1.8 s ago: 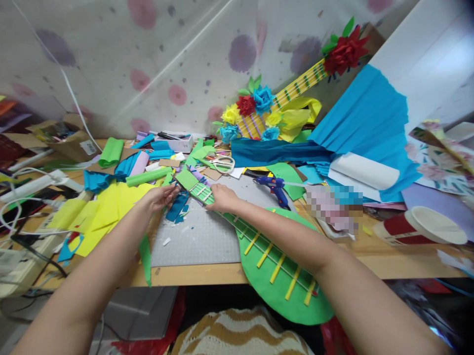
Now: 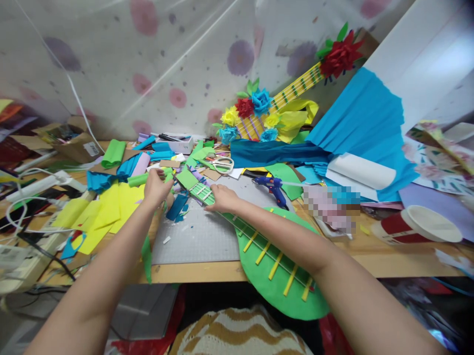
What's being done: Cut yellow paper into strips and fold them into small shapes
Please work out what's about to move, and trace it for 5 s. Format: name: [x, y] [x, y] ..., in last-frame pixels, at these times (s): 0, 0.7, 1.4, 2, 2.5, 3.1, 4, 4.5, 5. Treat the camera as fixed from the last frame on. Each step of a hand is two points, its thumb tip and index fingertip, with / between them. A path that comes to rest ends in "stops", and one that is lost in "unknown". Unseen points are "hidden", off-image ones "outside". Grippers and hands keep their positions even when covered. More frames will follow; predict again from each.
green paper guitar: [257, 245] [257, 234] [234, 216] [219, 182] [202, 159] [221, 117] [215, 119] stops
left hand: [174, 181]/[165, 173] [221, 207]/[224, 192] [205, 186]/[220, 178] [195, 168]/[193, 160] [178, 173]/[181, 173] [198, 135]/[201, 133] [197, 142]/[195, 136] [153, 172]/[152, 177] [126, 162]/[114, 159]
right hand: [204, 209]/[211, 190] [233, 192]/[234, 192] [235, 192]/[232, 196] [231, 164]/[229, 166] [229, 145]/[229, 144] [227, 187]/[228, 192] [228, 192]/[227, 194] [233, 187]/[233, 192] [232, 186]/[233, 195]

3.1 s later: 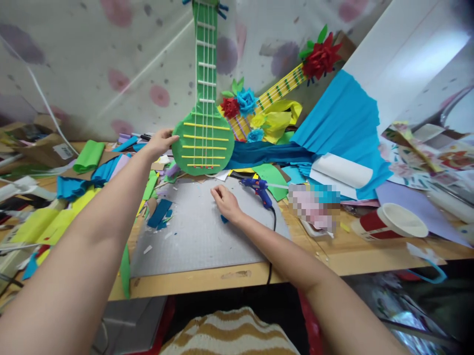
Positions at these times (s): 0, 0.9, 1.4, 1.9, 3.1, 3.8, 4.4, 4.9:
folded green paper strip: [121, 185] [121, 185] [121, 185] [121, 185] [121, 185] [169, 178] [171, 175] [187, 193]
long pink paper strip: [120, 166] [120, 166] [120, 166] [120, 166] [135, 185] [130, 195] stops
left hand: [181, 138]/[184, 135] [180, 145]/[179, 137] [133, 177]/[132, 182] [103, 166]/[90, 164] [151, 180]/[150, 176] [180, 191]/[180, 183] [165, 187]/[163, 174] [142, 178]/[141, 178]

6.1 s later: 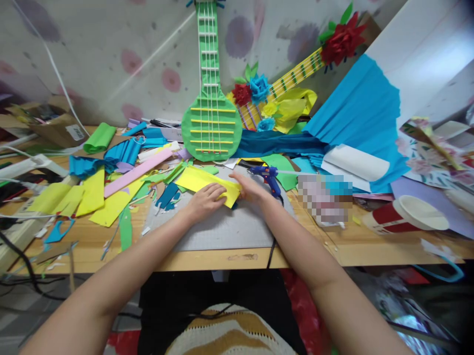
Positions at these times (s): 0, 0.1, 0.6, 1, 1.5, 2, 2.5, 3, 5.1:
folded yellow paper sheet: [207, 184] [208, 186] [220, 164] [216, 185] [219, 184] [212, 190] [222, 191] [211, 190] [207, 190]
folded green paper strip: [206, 169] [206, 169] [206, 169] [146, 162] [140, 169] stops
left hand: [224, 200]/[225, 201] [224, 202]/[228, 199] [233, 204]/[235, 189] [160, 176]/[163, 167] [209, 203]/[210, 191] [180, 175]/[179, 177] [208, 183]/[209, 172] [224, 200]/[220, 182] [197, 148]/[193, 142]
right hand: [228, 177]/[226, 178] [228, 188]/[229, 178] [239, 176]/[242, 170] [233, 188]/[235, 178] [241, 185]/[241, 176] [234, 191]/[233, 181] [235, 188]/[236, 175] [238, 188]/[238, 174] [226, 160]/[232, 148]

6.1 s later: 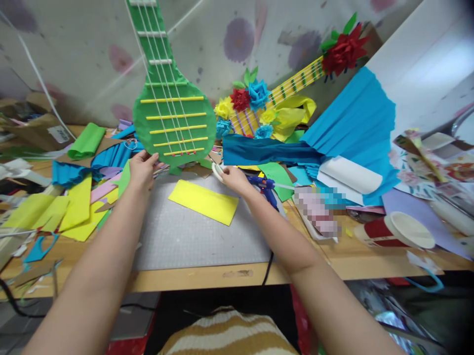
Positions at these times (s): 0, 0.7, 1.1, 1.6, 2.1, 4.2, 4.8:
green paper guitar: [169, 97] [204, 114] [202, 120] stops
folded yellow paper sheet: [204, 201] [204, 201] [207, 203] [203, 199] [200, 186] [179, 187] [181, 188]
white-handled scissors: [217, 171] [236, 184] [240, 189] [237, 188] hidden hidden [244, 206]
left hand: [160, 155]/[157, 150] [189, 162]/[187, 155] [198, 188]/[201, 184] [214, 208]/[216, 193] [193, 193]/[183, 183] [190, 188]/[189, 182] [189, 189]/[191, 183]
right hand: [220, 174]/[221, 176] [236, 193]/[240, 191] [234, 193]/[241, 194] [231, 200]/[238, 192] unknown

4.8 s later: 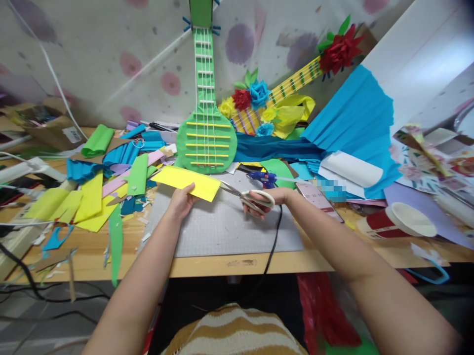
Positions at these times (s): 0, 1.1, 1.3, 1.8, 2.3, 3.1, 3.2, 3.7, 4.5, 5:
folded yellow paper sheet: [187, 182] [191, 186] [190, 186] [191, 185] [192, 186] [194, 187] [196, 188] stops
white-handled scissors: [247, 197] [241, 194] [240, 194] [241, 192] [240, 193] [235, 191] [234, 190] [233, 189] [233, 188] [227, 186]
left hand: [194, 184]/[196, 178] [198, 188]/[200, 184] [198, 188]/[200, 183] [197, 189]/[200, 184] [199, 189]/[201, 183] [202, 190]/[204, 184] [204, 191]/[205, 184] [204, 191]/[205, 184] [207, 193]/[208, 186] [209, 193]/[209, 185]
right hand: [250, 192]/[246, 215] [241, 193]/[241, 210] [241, 194]/[241, 208] [242, 197]/[246, 206] [242, 195]/[247, 206] [235, 190]/[239, 205] [233, 191]/[237, 205] [233, 193]/[240, 202] [233, 189]/[239, 202] [226, 188]/[237, 200]

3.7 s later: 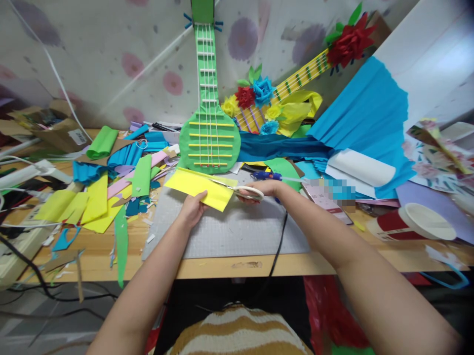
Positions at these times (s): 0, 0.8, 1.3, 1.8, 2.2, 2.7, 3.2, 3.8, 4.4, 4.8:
folded yellow paper sheet: [200, 188] [202, 190] [203, 191] [202, 191] [198, 192] [207, 184] [216, 186] [216, 188] [200, 184] [184, 155]
white-handled scissors: [237, 189] [237, 189] [231, 187] [230, 186] [233, 187] [238, 189] [237, 186] [236, 187] [241, 191] [240, 173]
left hand: [207, 192]/[208, 184] [211, 193]/[212, 186] [213, 194]/[213, 185] [213, 193]/[213, 185] [196, 183]/[198, 180] [210, 179]/[205, 173] [218, 183]/[214, 178] [218, 184]/[214, 179] [196, 177]/[196, 174] [190, 168]/[189, 163]
right hand: [237, 194]/[245, 203] [237, 189]/[244, 203] [230, 189]/[242, 201] [229, 190]/[238, 197] [233, 190]/[241, 198] [237, 187]/[245, 206] [232, 186]/[235, 199] [235, 186]/[239, 202] [247, 196]/[253, 204] [236, 169]/[233, 183]

